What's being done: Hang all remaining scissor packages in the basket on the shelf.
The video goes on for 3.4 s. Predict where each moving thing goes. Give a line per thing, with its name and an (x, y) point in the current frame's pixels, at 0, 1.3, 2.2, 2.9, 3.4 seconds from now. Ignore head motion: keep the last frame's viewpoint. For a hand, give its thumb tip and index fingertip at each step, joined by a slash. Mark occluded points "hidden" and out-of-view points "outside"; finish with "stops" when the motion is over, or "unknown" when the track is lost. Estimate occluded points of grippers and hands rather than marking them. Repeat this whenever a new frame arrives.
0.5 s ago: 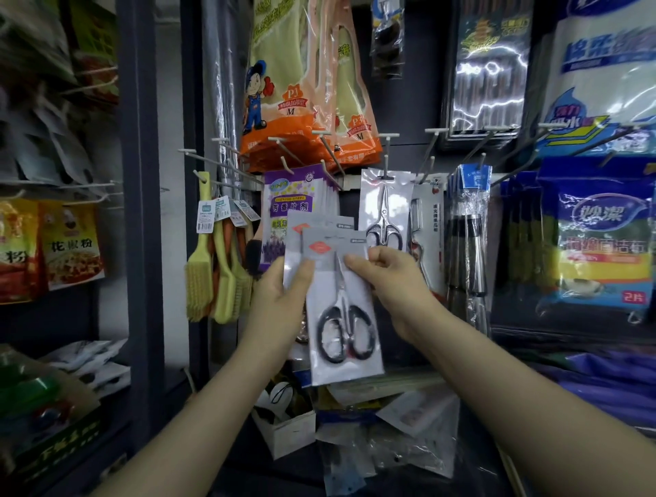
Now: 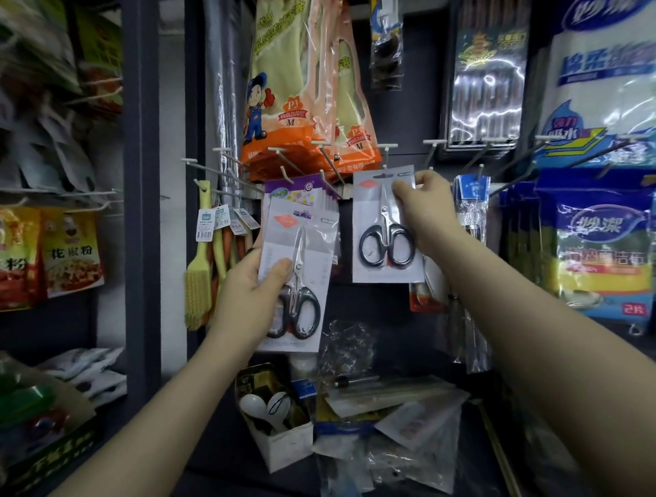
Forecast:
packaged black-handled scissors: (297, 277) (330, 293) (377, 220) (381, 230) (375, 229)
left hand: (286, 256)/(297, 249) (321, 268)/(333, 262) (358, 269)/(348, 240) (361, 274)/(357, 240) (344, 274)/(351, 255)
right hand: (393, 181)/(397, 181) (344, 247)/(339, 250) (390, 163)/(393, 161) (395, 179)/(403, 165) (382, 242)/(389, 208)

